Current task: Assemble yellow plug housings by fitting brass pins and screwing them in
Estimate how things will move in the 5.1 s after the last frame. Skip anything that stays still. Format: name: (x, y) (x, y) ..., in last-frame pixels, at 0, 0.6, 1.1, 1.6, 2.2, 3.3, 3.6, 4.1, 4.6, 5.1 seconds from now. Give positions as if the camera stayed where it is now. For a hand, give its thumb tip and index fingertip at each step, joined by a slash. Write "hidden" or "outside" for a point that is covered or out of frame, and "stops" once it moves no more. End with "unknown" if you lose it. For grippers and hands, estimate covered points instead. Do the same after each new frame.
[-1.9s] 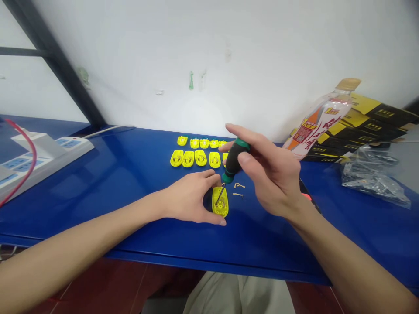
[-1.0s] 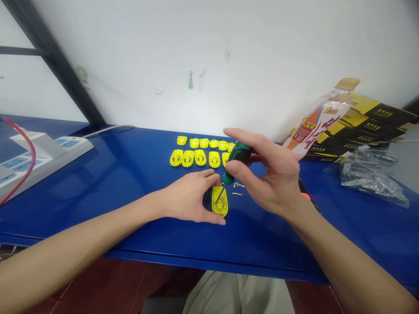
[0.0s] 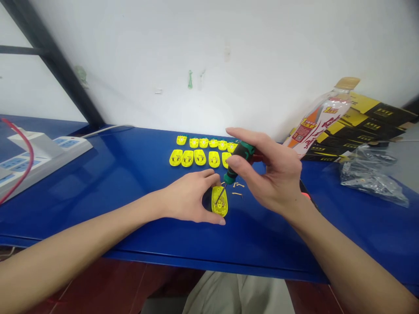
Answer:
green and black screwdriver: (234, 167) (237, 167) (243, 162) (265, 130) (251, 155) hidden hidden (246, 153) stops
yellow plug housing: (219, 201) (220, 201) (220, 200) (175, 139) (165, 158) (161, 158) stops
yellow plug housing: (225, 160) (225, 160) (225, 160) (225, 160) (225, 160) (226, 162) (218, 165) (201, 192) (208, 188) (204, 190)
small brass pin: hidden hidden hidden (223, 183) (223, 183) (223, 183) (222, 183) (220, 183) (218, 177) (218, 175)
left hand: (227, 225)/(226, 188) (228, 226)/(225, 189) (228, 225)/(219, 191) (184, 156)/(177, 137) (168, 169)/(169, 151) (177, 163)/(177, 139) (188, 162)/(185, 147) (215, 195)/(210, 176) (216, 207)/(206, 186) (214, 208)/(212, 181)
right hand: (233, 160)/(228, 131) (234, 158)/(230, 132) (239, 145)/(250, 139) (263, 135)/(267, 145) (250, 156)/(257, 157) (227, 172)/(222, 155) (218, 181)/(217, 154) (223, 184)/(217, 180) (224, 184)/(218, 184) (228, 174)/(218, 178)

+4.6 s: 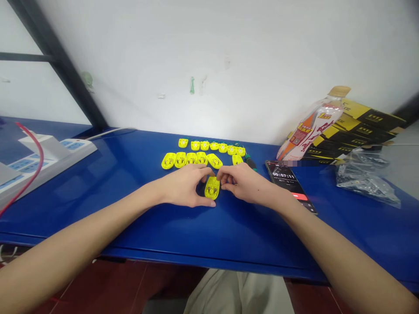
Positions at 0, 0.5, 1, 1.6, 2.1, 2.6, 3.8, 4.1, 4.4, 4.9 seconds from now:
yellow plug housing: (212, 188) (211, 189) (213, 186) (215, 180) (215, 178) (214, 178) (215, 192) (215, 192) (215, 191) (216, 186)
small brass pin: hidden hidden hidden hidden hidden hidden (235, 186) (232, 184) (227, 176) (215, 175)
left hand: (217, 207)/(207, 187) (216, 207)/(213, 182) (220, 203)/(209, 183) (220, 194)/(212, 173) (219, 191)/(210, 173) (219, 191)/(210, 173) (222, 210)/(215, 185) (222, 210)/(215, 185) (221, 208)/(215, 184) (222, 202)/(212, 180)
right hand: (225, 186)/(219, 185) (228, 176)/(220, 180) (218, 177)/(214, 177) (218, 171)/(217, 173) (218, 172)/(215, 174) (217, 172)/(215, 175) (238, 188)/(235, 187) (235, 185)/(235, 189) (231, 176)/(230, 181) (216, 177)/(213, 176)

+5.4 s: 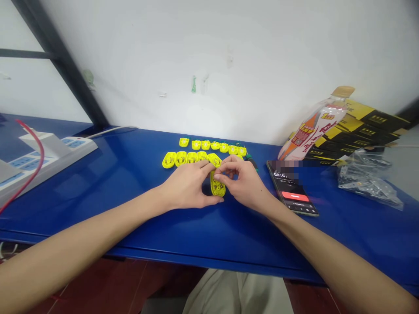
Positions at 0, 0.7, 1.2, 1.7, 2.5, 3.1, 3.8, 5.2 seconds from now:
green and black screwdriver: (248, 158) (248, 158) (248, 158) (248, 158) (254, 158) (260, 149) (249, 158) (244, 153)
left hand: (223, 198)/(213, 179) (224, 197)/(214, 176) (224, 197)/(215, 175) (224, 198)/(215, 175) (227, 207)/(216, 183) (224, 207)/(218, 183) (225, 207)/(217, 184) (228, 206)/(220, 182)
right hand: (216, 175)/(214, 178) (217, 177)/(216, 180) (219, 176)/(217, 178) (229, 167)/(217, 173) (258, 162)/(262, 163) (272, 127)/(268, 123) (253, 140)/(252, 130) (241, 154)/(240, 150)

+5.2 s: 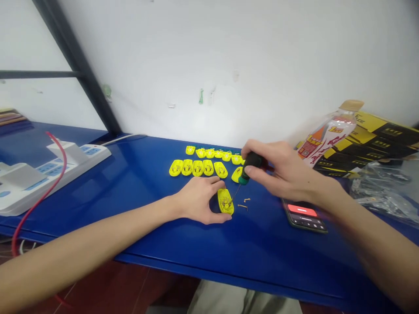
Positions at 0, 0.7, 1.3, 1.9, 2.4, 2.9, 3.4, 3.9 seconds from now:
right hand: (244, 170)/(243, 165) (242, 170)/(247, 168) (240, 166)/(240, 162) (240, 168)/(237, 160) (237, 168)/(238, 158) (238, 167)/(234, 153) (235, 168)/(240, 160) (240, 170)/(244, 164)

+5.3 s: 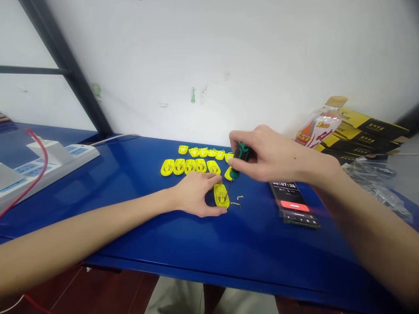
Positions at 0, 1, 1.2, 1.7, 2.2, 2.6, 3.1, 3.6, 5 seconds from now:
green and black screwdriver: (236, 166) (235, 165) (234, 166) (234, 167) (235, 166) (231, 168) (230, 166) stops
right hand: (235, 162)/(239, 158) (228, 155)/(239, 159) (226, 158)/(237, 160) (226, 158)/(237, 160) (227, 156)/(239, 159) (227, 162)/(228, 156) (222, 161)/(215, 148) (218, 159)/(221, 153) (224, 161)/(224, 156)

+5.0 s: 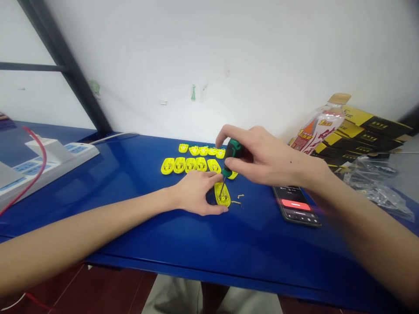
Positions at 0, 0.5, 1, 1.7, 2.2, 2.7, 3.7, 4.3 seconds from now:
right hand: (226, 159)/(225, 154) (223, 159)/(230, 153) (228, 157)/(220, 152) (224, 158)/(216, 151) (221, 154)/(220, 145) (219, 156)/(217, 150) (217, 160)/(214, 146) (216, 163)/(219, 148)

